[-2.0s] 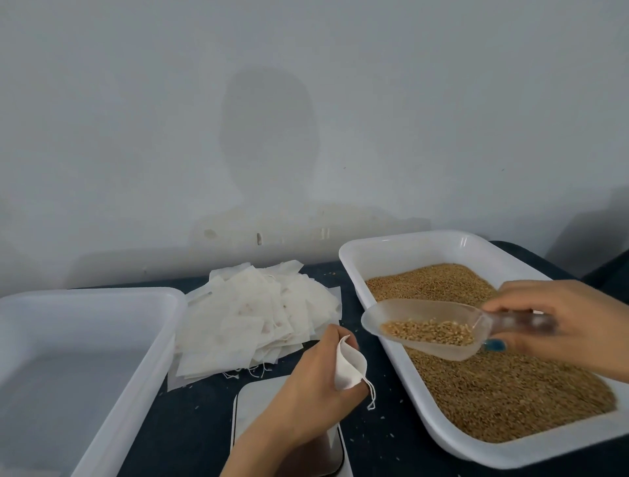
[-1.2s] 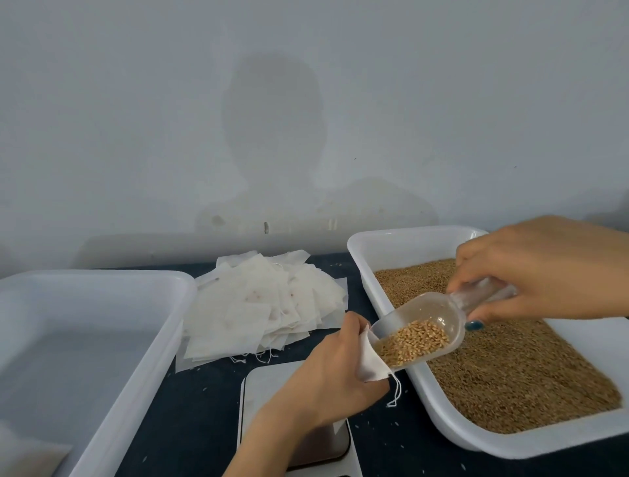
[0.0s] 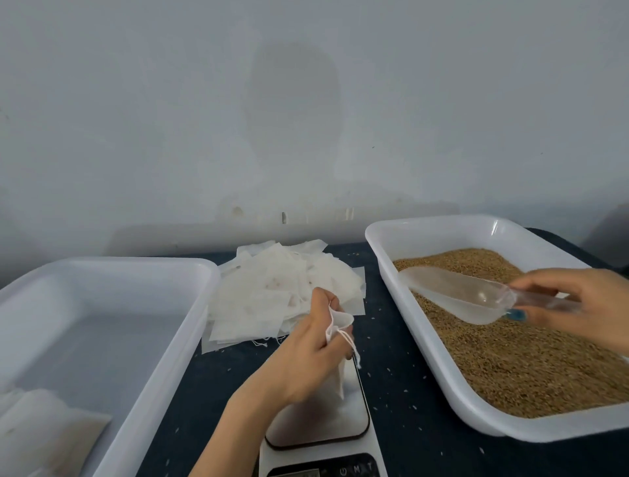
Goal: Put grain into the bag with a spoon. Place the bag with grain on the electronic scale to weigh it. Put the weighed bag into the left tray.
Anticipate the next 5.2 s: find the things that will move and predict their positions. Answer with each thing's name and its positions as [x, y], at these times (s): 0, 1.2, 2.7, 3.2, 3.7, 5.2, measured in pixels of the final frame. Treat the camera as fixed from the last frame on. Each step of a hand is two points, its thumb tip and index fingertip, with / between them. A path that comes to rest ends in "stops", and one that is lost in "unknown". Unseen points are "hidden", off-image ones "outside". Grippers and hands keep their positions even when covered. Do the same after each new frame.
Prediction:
clear plastic scoop: [482, 298] [511, 339] stops
white drawstring bag: [340, 344] [325, 366] hidden hidden hidden hidden
white plastic tray of filled bags: [98, 359] [98, 359] [98, 359] [98, 359] hidden [106, 340]
left hand: [349, 329]/[342, 317] [308, 339]/[320, 341] unknown
right hand: [503, 323]/[489, 296] [326, 387]/[335, 342] [128, 404]/[126, 330] unknown

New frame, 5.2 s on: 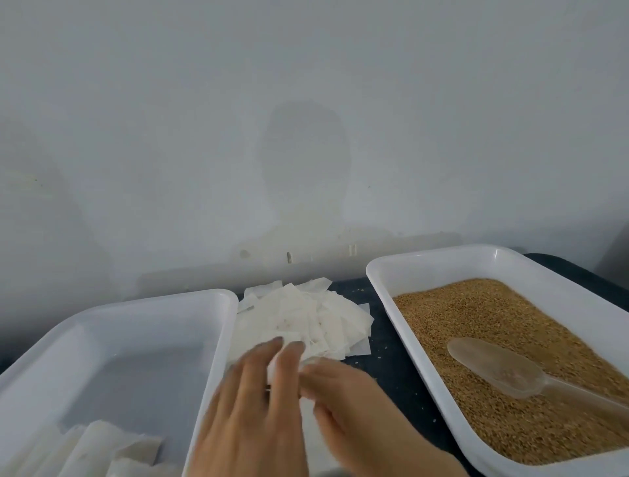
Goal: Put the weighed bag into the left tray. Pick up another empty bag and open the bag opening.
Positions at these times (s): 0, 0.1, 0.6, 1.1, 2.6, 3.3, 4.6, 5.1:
white drawstring bag: hidden hidden [290, 345] [301, 334] [326, 360] [318, 379] [327, 383] [322, 400]
left hand: [295, 381]/[311, 343] [318, 376]/[331, 330] [286, 370]/[281, 341] [294, 327]/[301, 328] [358, 410]/[313, 313] [333, 412]/[311, 365] [343, 402]/[323, 354] [343, 398]/[337, 390]
right hand: [307, 396]/[272, 405] [359, 372]/[326, 377] [378, 385]/[363, 374] [359, 369]/[354, 363] [342, 370]/[374, 384] [320, 390]/[330, 375] [319, 388]/[327, 380] [329, 413]/[317, 385]

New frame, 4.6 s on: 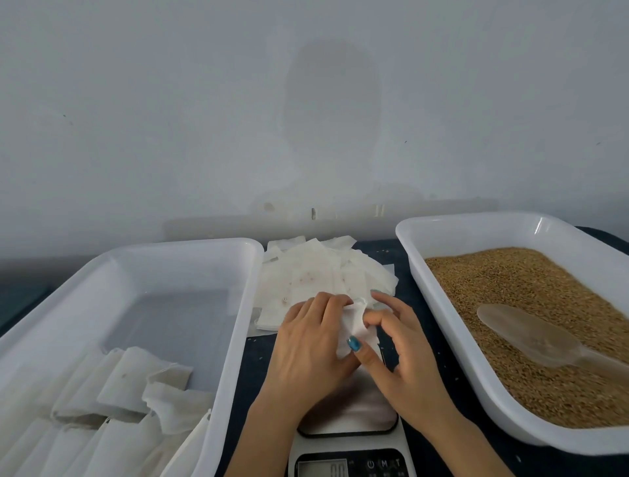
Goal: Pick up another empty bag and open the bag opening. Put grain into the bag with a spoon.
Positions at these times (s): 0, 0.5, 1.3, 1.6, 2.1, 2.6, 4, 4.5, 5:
clear plastic scoop: [553, 345] [553, 345] [551, 339] [600, 316] [529, 339] [581, 333] hidden hidden hidden
white drawstring bag: [355, 332] [353, 346] [358, 351] [357, 350] [359, 350] [372, 352] hidden hidden hidden
left hand: [369, 352]/[351, 305] [370, 347]/[366, 339] [374, 349]/[364, 334] [373, 350]/[362, 337] [375, 351]/[367, 342] [396, 348]/[383, 333] unknown
right hand: [349, 335]/[357, 329] [365, 356]/[352, 330] [569, 340]/[568, 337] [611, 311]/[603, 296] [561, 350]/[539, 335] [614, 340]/[600, 324] unknown

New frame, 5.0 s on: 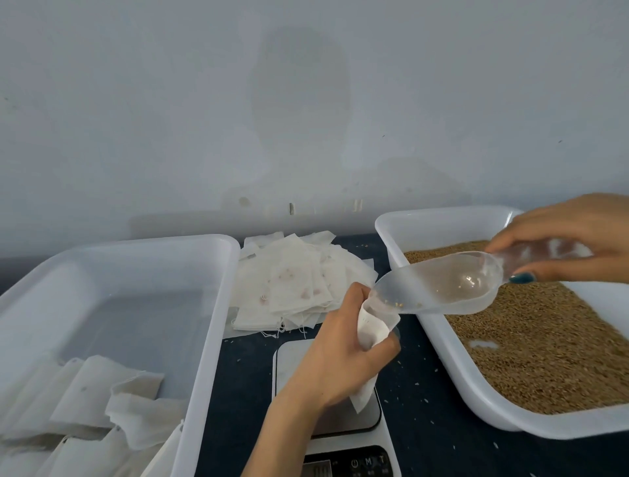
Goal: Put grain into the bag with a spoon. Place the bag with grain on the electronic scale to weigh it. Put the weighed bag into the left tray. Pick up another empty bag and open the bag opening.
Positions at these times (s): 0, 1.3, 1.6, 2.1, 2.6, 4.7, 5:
white drawstring bag: hidden [338, 333] [327, 353] [326, 354] [325, 355] [100, 397] [100, 397]

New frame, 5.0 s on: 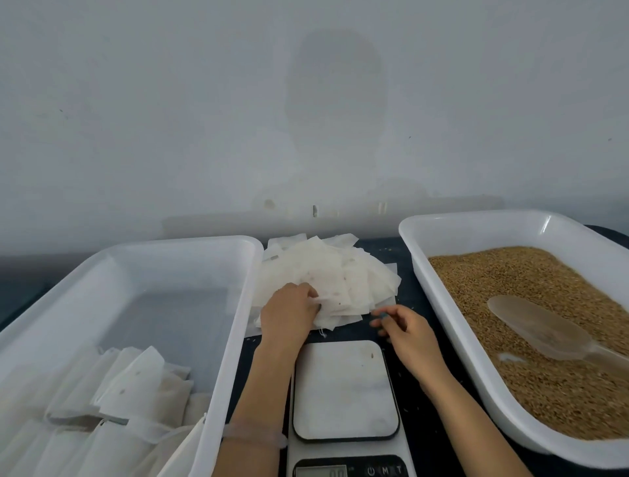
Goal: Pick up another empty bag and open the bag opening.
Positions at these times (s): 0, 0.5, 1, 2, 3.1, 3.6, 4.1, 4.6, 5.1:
white drawstring bag: [319, 285] [314, 283] [307, 275] [344, 310] [338, 311] [346, 333] [342, 340] [331, 338] [331, 334]
left hand: [312, 301]/[314, 293] [304, 301]/[301, 301] [298, 295]/[297, 283] [313, 306]/[320, 303] [330, 314]/[321, 311] [396, 379]/[360, 286] [357, 357]/[341, 329] [351, 347]/[333, 325] [361, 336]/[330, 306]
right hand: [382, 314]/[373, 314] [382, 320]/[371, 317] [382, 316]/[372, 310] [375, 310]/[382, 293] [345, 326]/[351, 299] [354, 310]/[347, 313] [360, 319]/[360, 312] [345, 332]/[337, 331] [340, 326]/[344, 334]

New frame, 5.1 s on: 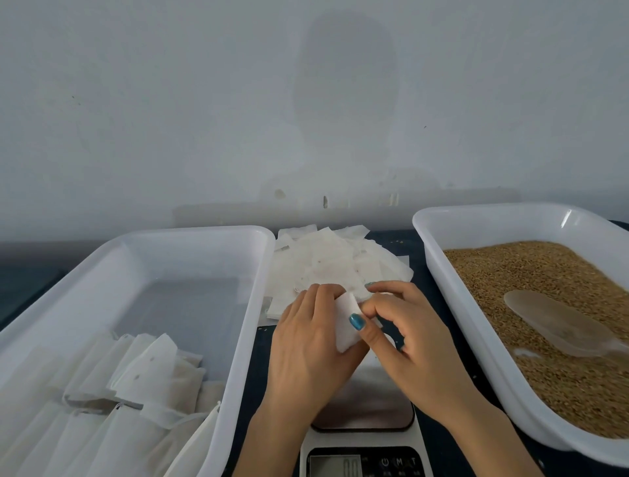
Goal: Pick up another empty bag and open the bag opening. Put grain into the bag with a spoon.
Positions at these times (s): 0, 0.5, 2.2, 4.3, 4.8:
white drawstring bag: [347, 325] [361, 342] hidden [451, 358] [455, 354]
left hand: [377, 328]/[345, 297] [372, 343]/[368, 319] unknown
right hand: [357, 317]/[361, 325] [401, 329]/[388, 311] unknown

